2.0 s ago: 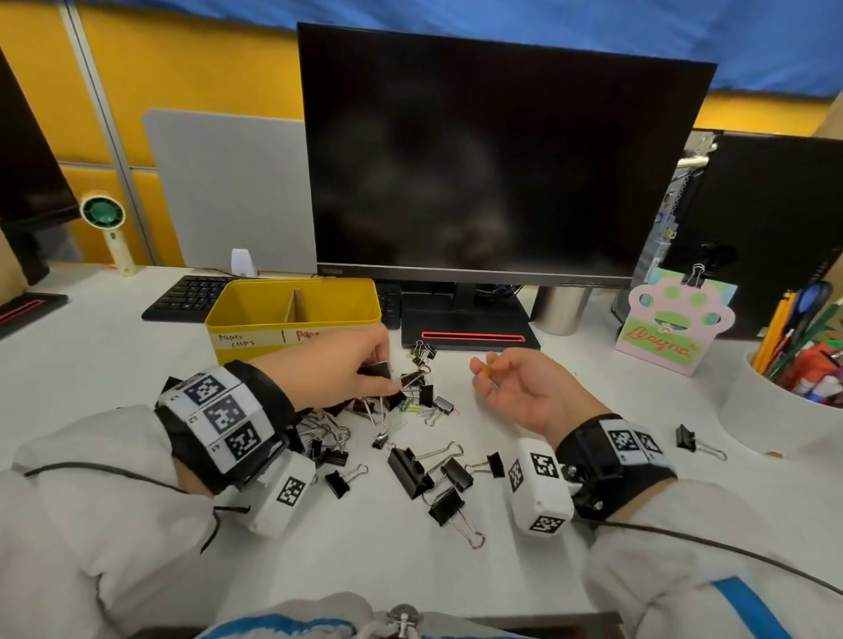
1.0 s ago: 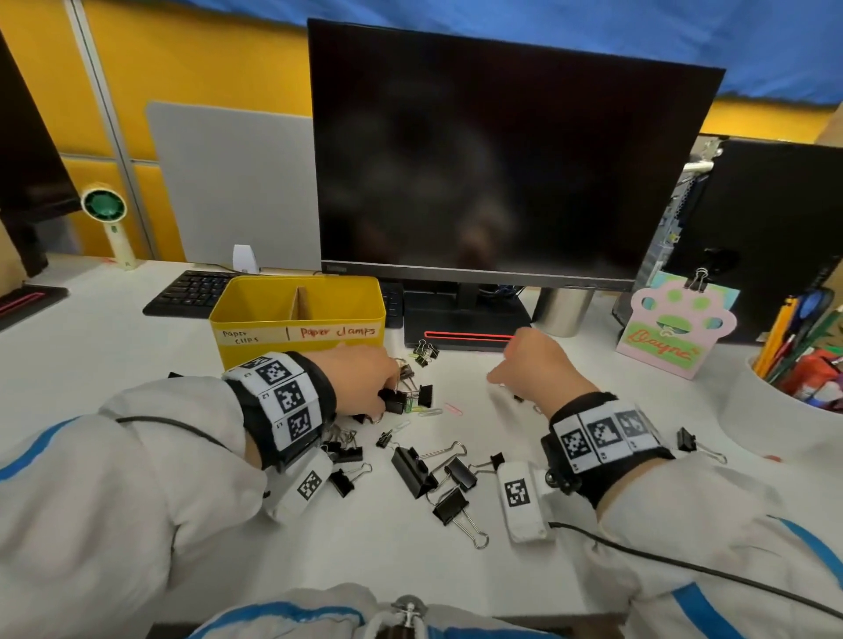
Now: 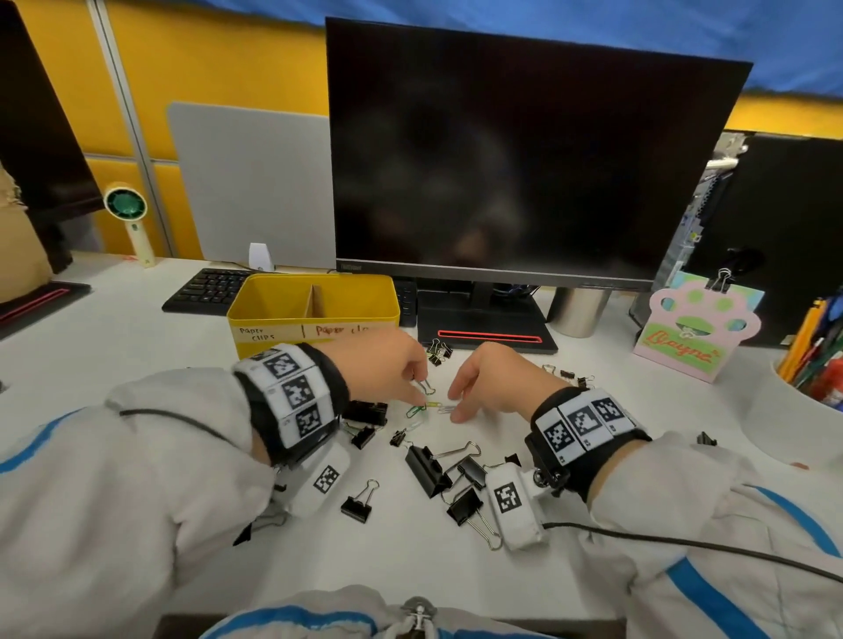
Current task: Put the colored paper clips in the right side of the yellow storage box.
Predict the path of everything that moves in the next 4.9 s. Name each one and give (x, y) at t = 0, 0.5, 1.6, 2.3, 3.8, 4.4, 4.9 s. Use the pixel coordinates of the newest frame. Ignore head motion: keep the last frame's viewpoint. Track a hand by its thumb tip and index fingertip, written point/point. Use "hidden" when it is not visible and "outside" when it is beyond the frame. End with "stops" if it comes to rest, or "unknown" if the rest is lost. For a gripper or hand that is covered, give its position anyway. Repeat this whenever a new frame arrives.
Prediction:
small black binder clip: hidden hidden hidden hidden (358, 391) (374, 369) (387, 353)
left hand: (426, 403)/(422, 377) (418, 413)/(419, 411) (410, 421)/(399, 405) (405, 379)/(398, 387) (365, 407)/(354, 413) (377, 351)/(357, 387) (380, 362)/(373, 374)
right hand: (452, 421)/(450, 399) (451, 405)/(456, 410) (449, 408)/(451, 411) (414, 395)/(417, 386) (356, 431)/(372, 407) (368, 381)/(384, 367) (382, 363)/(403, 354)

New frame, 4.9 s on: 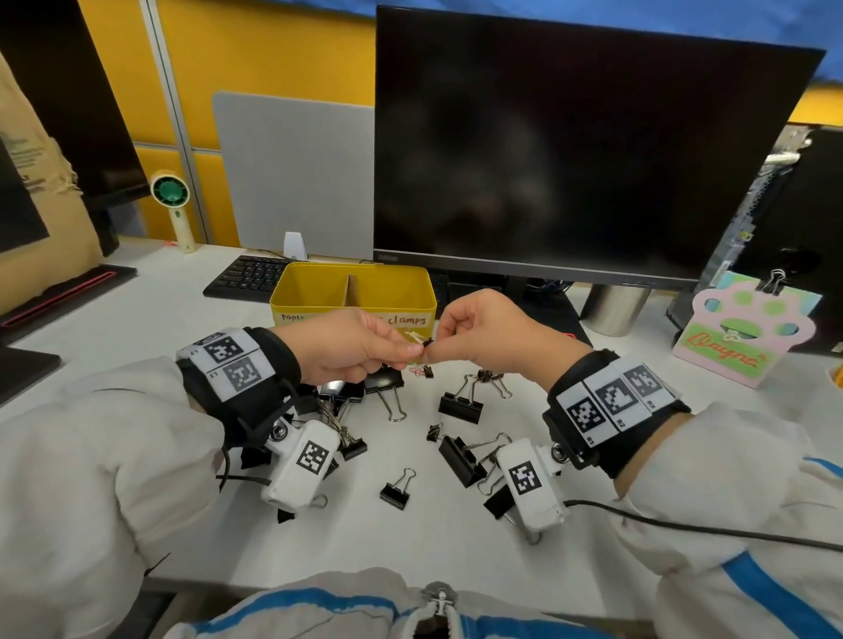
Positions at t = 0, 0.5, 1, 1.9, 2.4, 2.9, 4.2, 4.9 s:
small black binder clip: (427, 344) (428, 371) hidden hidden hidden hidden hidden hidden
left hand: (420, 352)/(412, 365) (406, 345)/(398, 359) (420, 375)/(419, 359) (399, 327)/(397, 333) (380, 377)/(367, 379) (387, 300)/(383, 321) (482, 377)/(473, 371) (454, 371)/(463, 366)
right hand: (422, 354)/(441, 346) (433, 362)/(434, 359) (444, 383)/(452, 373) (422, 373)/(411, 370) (393, 392)/(395, 387) (438, 315)/(445, 318) (480, 348)/(475, 345) (477, 356)/(468, 349)

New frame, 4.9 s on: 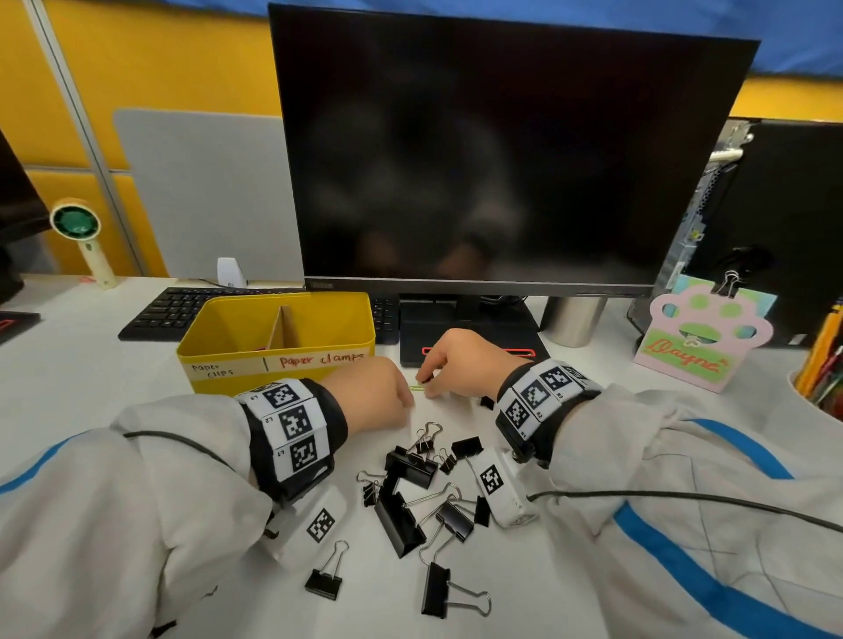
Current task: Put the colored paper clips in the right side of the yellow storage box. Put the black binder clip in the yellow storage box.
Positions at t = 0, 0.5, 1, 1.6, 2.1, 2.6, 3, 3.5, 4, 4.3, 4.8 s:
bunch of colored paper clips: hidden hidden (559, 344) hidden hidden hidden hidden (630, 388) (402, 369) hidden hidden
left hand: (401, 408)/(413, 400) (415, 411)/(404, 402) (428, 366)/(422, 356) (432, 373)/(453, 347) (430, 391)/(416, 374) (414, 424)/(386, 405) (491, 426)/(491, 399) (464, 426)/(454, 397) (411, 334)/(444, 351) (349, 302)/(352, 301) (266, 294)/(261, 325)
right hand: (427, 387)/(418, 379) (429, 397)/(428, 398) (551, 333)/(543, 333) (496, 363)/(488, 368) (486, 384)/(489, 380) (486, 398)/(502, 395) (496, 403)/(514, 407) (605, 363)/(597, 359) (388, 270)/(401, 312) (360, 296)/(322, 279) (294, 352)/(306, 365)

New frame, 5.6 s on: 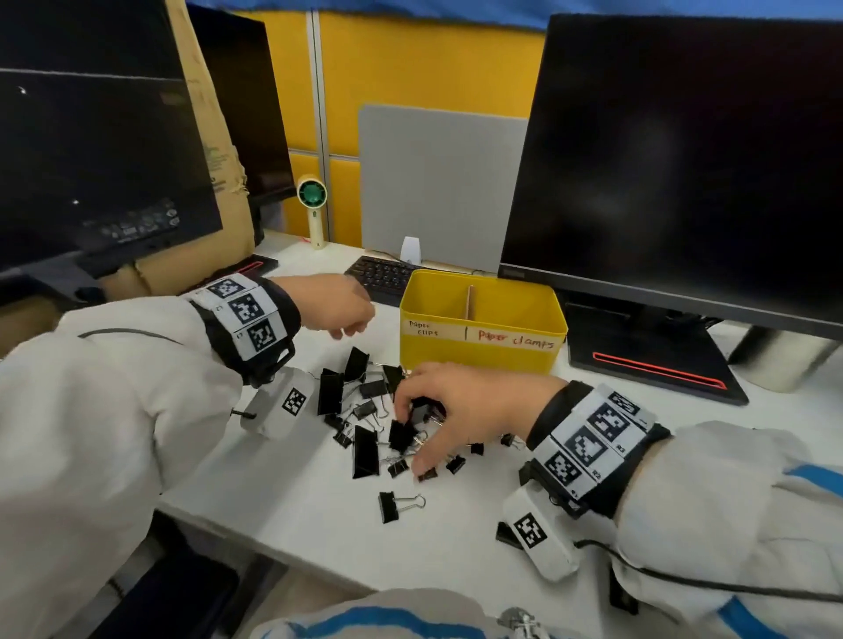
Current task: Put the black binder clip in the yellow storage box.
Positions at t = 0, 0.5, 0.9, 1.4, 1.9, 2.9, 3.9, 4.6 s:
bunch of black binder clips: (411, 424) (529, 430) (572, 432) (527, 425) (548, 441) (606, 447) (654, 455) (641, 439)
left hand: (371, 311)/(364, 325) (352, 436)/(369, 363) (406, 461)/(407, 379) (383, 527)/(455, 386) (519, 501)/(494, 412) (492, 528)/(497, 381) (621, 525)/(587, 391) (624, 477)/(583, 394)
right hand: (410, 468)/(399, 425) (485, 413)/(478, 411) (535, 390)/(522, 385) (682, 620)/(571, 423) (586, 498)/(569, 423) (726, 501)/(765, 445) outside (659, 473)/(719, 425)

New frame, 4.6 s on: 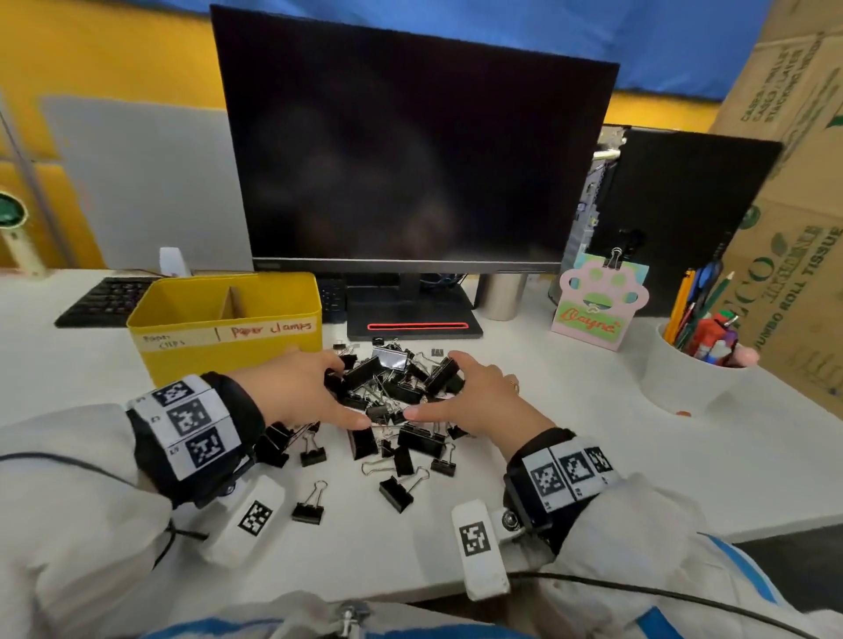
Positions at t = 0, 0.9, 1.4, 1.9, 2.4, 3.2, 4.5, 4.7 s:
bunch of black binder clips: (391, 385) (356, 366) (353, 369) (358, 329) (262, 276) (265, 317) hidden hidden
black binder clip: hidden hidden hidden hidden hidden hidden (362, 312) (305, 279)
left hand: (374, 421)/(345, 362) (369, 407)/(337, 356) (362, 413)/(338, 354) (361, 370)/(364, 329) (266, 300)/(262, 263) (270, 335)/(263, 328) (327, 453)/(332, 411) (323, 424)/(339, 398)
right hand: (405, 408)/(452, 356) (357, 378)/(377, 361) (371, 404)/(372, 356) (353, 353)/(348, 319) (263, 279)/(257, 253) (321, 332)/(309, 329) (351, 316)/(347, 307) (297, 272)/(296, 268)

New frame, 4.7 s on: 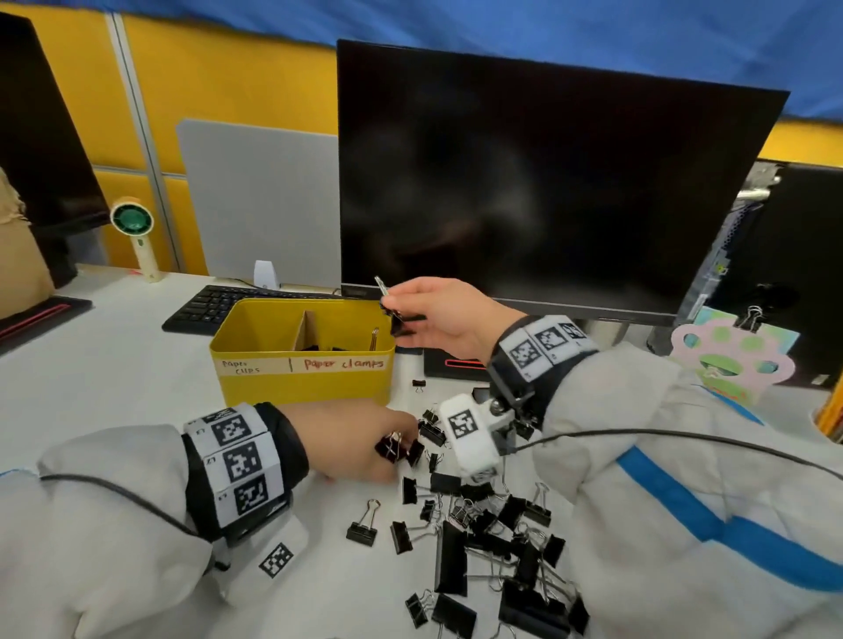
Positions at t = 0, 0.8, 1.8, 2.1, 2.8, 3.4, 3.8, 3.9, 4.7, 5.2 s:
bunch of black binder clips: (487, 547) (487, 547) (490, 489) (470, 475) (430, 362) (342, 298) (354, 347) stops
left hand: (398, 475)/(415, 444) (385, 341)/(380, 322) (415, 554)/(409, 422) (434, 546)/(441, 421) (434, 415)/(442, 353) (358, 311)/(354, 277) (366, 315)/(368, 299) (396, 387)/(390, 356) (427, 490)/(410, 390) (461, 469)/(452, 406)
right hand: (387, 307)/(386, 302) (487, 476)/(468, 418) (555, 619)/(507, 441) (516, 566)/(481, 443) (428, 391)/(417, 368) (354, 293)/(342, 281) (422, 316)/(405, 307) (462, 335)/(447, 330) (495, 447)/(509, 390) (455, 424)/(443, 405)

